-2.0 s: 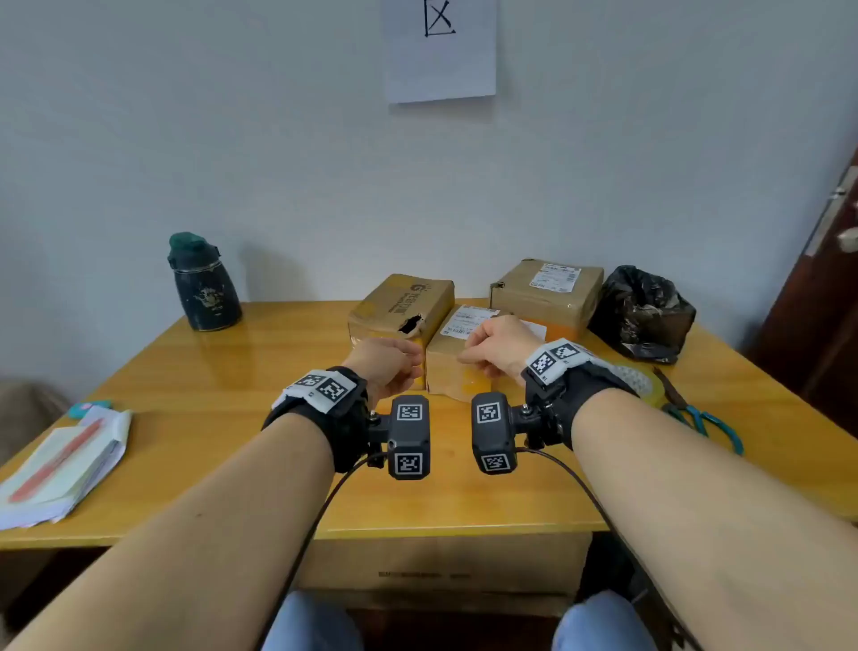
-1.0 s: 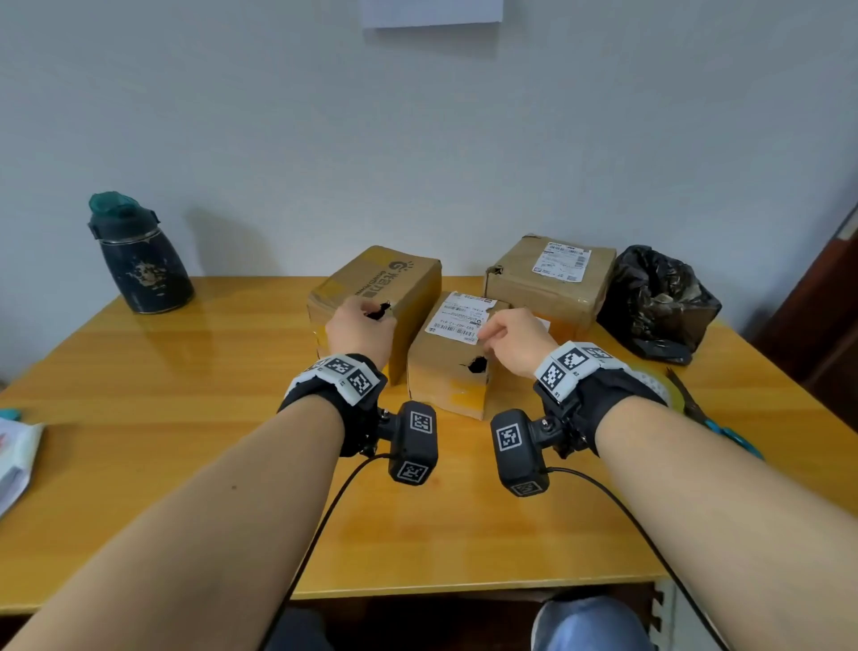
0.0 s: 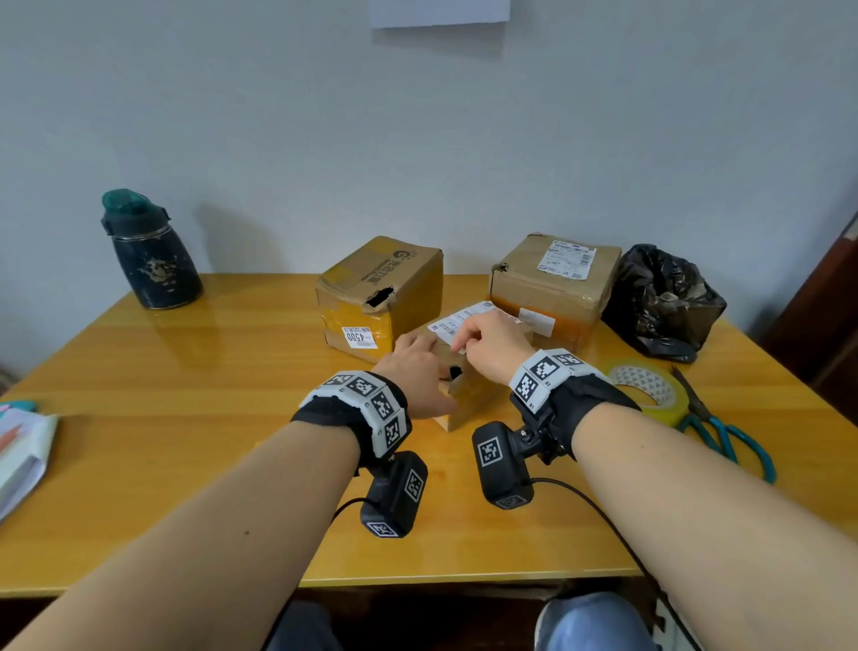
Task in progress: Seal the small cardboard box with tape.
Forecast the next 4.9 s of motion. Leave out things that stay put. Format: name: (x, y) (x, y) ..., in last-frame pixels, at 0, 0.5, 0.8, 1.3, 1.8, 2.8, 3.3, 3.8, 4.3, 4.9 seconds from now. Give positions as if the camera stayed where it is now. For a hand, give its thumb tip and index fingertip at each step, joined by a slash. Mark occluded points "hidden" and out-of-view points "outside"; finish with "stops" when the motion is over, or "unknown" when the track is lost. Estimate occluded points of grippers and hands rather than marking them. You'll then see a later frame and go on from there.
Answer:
small cardboard box with white label: (464, 365) (465, 366) (464, 364) (466, 361) (471, 361) (473, 376) (463, 391) (469, 395) (480, 390) (488, 389)
left hand: (455, 397)/(450, 378) (452, 368)/(430, 365) (435, 377)/(417, 390) (429, 384)/(425, 397) (421, 388)/(429, 395) (448, 400)/(429, 389) (391, 388)/(397, 364) (407, 370)/(397, 379) (410, 393)/(402, 385) (415, 366)/(410, 367)
right hand: (478, 343)/(451, 353) (471, 354)/(444, 365) (467, 356)/(442, 375) (450, 368)/(459, 374) (441, 377)/(450, 384) (425, 349)/(434, 367) (447, 357)/(447, 336) (411, 394)/(411, 387) (428, 400)/(434, 363) (433, 404)/(443, 347)

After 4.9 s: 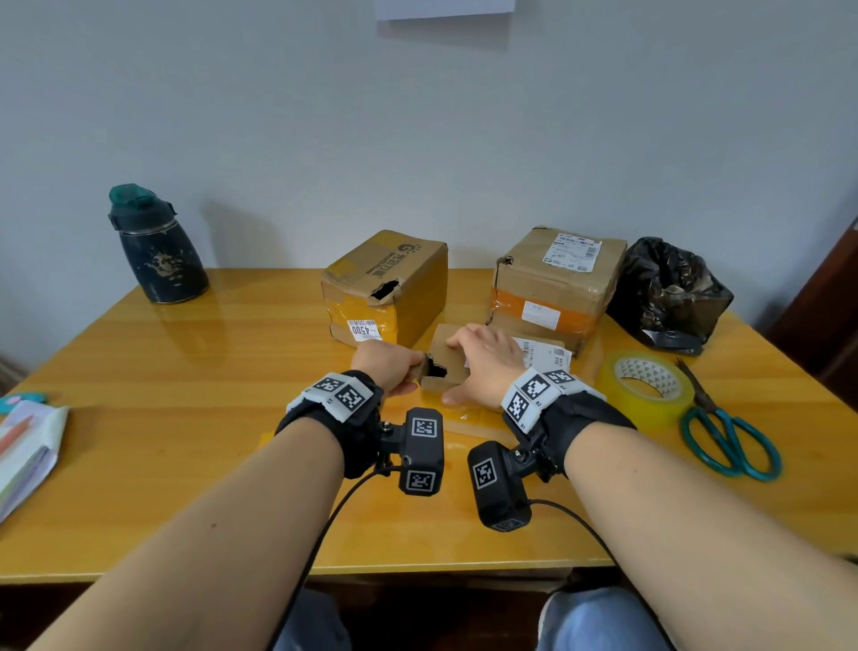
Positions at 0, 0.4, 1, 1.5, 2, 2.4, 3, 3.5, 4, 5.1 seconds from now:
left hand: (421, 359)/(415, 359) (419, 350)/(417, 363) (426, 373)/(428, 368) (436, 371)/(430, 366) (424, 357)/(425, 364) (431, 358)/(424, 363) (433, 374)/(429, 361) (434, 364)/(432, 373) (436, 366)/(439, 365) (460, 307)/(469, 328)
right hand: (439, 396)/(448, 340) (440, 395)/(447, 340) (438, 397)/(447, 342) (437, 396)/(448, 340) (440, 360)/(446, 339) (441, 364)/(446, 339) (444, 362)/(447, 340) (443, 363)/(446, 340) (445, 363)/(446, 340) (558, 335)/(537, 305)

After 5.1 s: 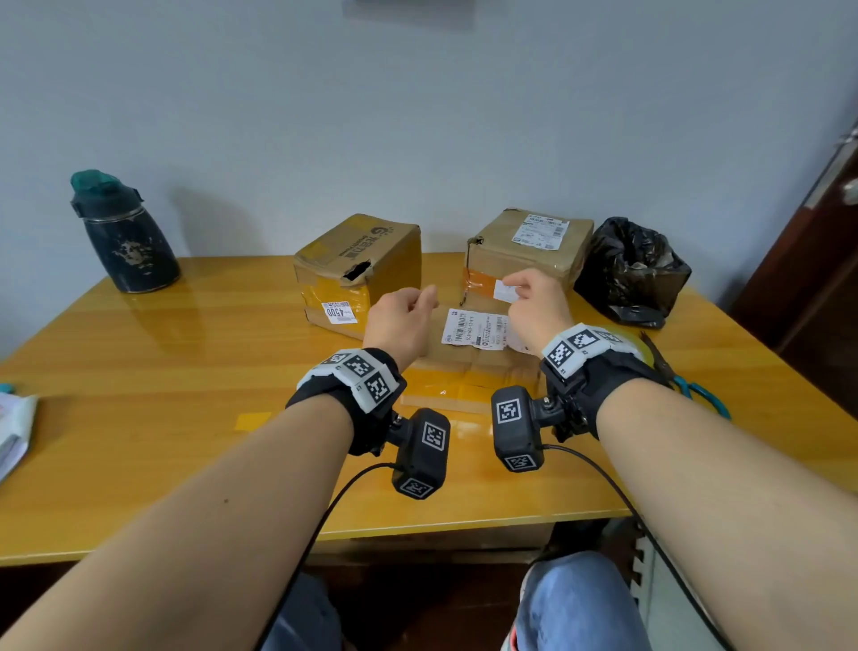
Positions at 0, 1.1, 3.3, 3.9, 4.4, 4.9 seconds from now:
small cardboard box with white label: (472, 352) (471, 345) (458, 337) stops
roll of yellowish clear tape: (634, 352) (599, 366) (338, 352) (363, 400) (353, 377) (365, 397)
left hand: (428, 282)/(438, 304) (510, 343)/(493, 340) (336, 314)/(333, 343) (356, 322)/(361, 338) (337, 318)/(345, 343) (365, 323)/(365, 346)
right hand: (524, 308)/(504, 281) (579, 374)/(586, 378) (348, 365)/(352, 354) (355, 336)/(358, 378) (377, 341)/(369, 352) (368, 349)/(369, 364)

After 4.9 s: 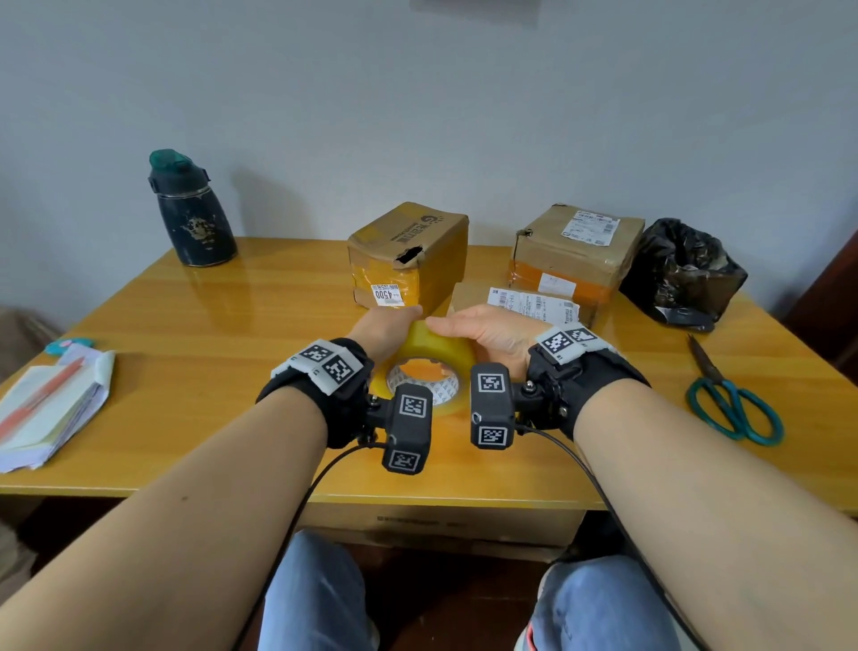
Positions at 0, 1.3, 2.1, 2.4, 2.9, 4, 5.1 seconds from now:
roll of yellowish clear tape: (425, 368) (426, 375) stops
left hand: (420, 303)/(416, 326) (410, 304)/(406, 344) (417, 318)/(414, 350) (402, 322)/(408, 349) (417, 313)/(416, 346) (405, 322)/(410, 346) (403, 325)/(405, 345)
right hand: (425, 326)/(423, 341) (435, 342)/(424, 354) (425, 348)/(422, 363) (432, 346)/(422, 362) (434, 349)/(436, 355) (429, 348)/(432, 356) (418, 351)/(411, 364)

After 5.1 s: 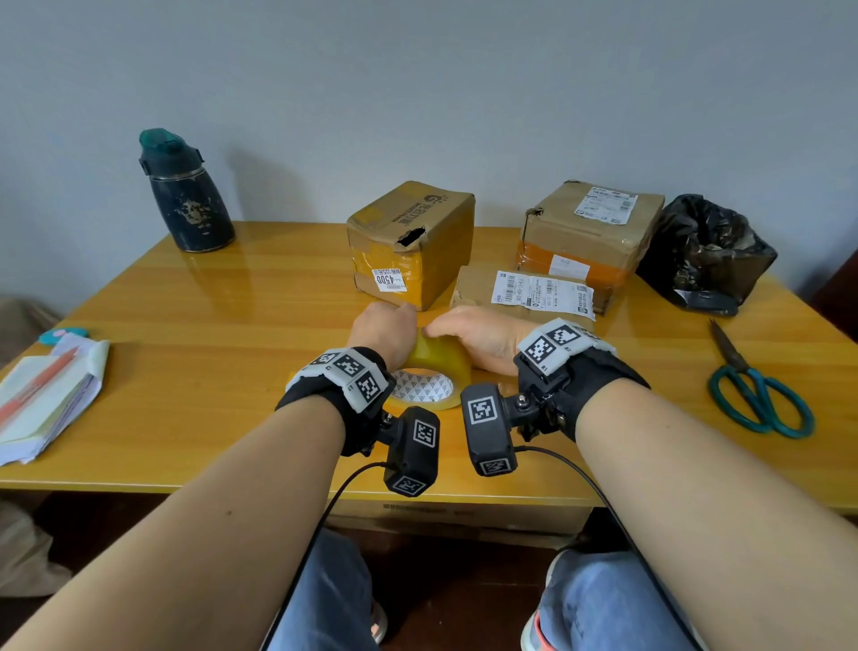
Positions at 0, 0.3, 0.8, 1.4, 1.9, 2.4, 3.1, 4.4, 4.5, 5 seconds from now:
left hand: (404, 312)/(406, 332) (406, 313)/(408, 333) (405, 311)/(411, 335) (413, 312)/(409, 332) (404, 313)/(408, 339) (398, 314)/(398, 329) (397, 313)/(398, 318) (387, 312)/(389, 320) stops
right hand: (420, 339)/(413, 353) (431, 333)/(433, 336) (425, 334)/(419, 341) (439, 335)/(442, 327) (448, 336)/(427, 333) (435, 326)/(431, 321) (429, 316)/(428, 324) (429, 314)/(423, 322) (431, 314)/(427, 323) (442, 318)/(429, 324)

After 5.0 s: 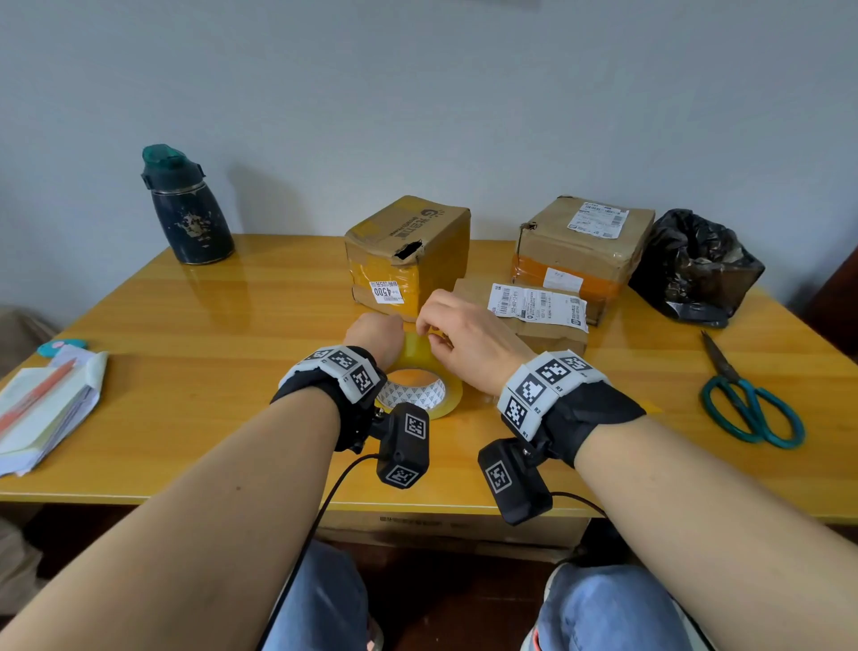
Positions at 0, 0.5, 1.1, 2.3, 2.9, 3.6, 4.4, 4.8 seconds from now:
roll of yellowish clear tape: (418, 377) (415, 378) (413, 375) (414, 373) (411, 363) (408, 359) stops
left hand: (388, 324)/(387, 339) (376, 326)/(381, 343) (380, 298)/(384, 328) (420, 331)/(420, 319) (442, 367)/(424, 309) (436, 357)/(419, 307) (438, 359)/(420, 308) (423, 351)/(426, 294)
right hand: (438, 331)/(425, 336) (431, 328)/(426, 337) (431, 331)/(424, 335) (427, 320)/(421, 322) (429, 308)/(426, 320) (426, 305)/(422, 313) (423, 311)/(420, 312) (425, 314)/(418, 309)

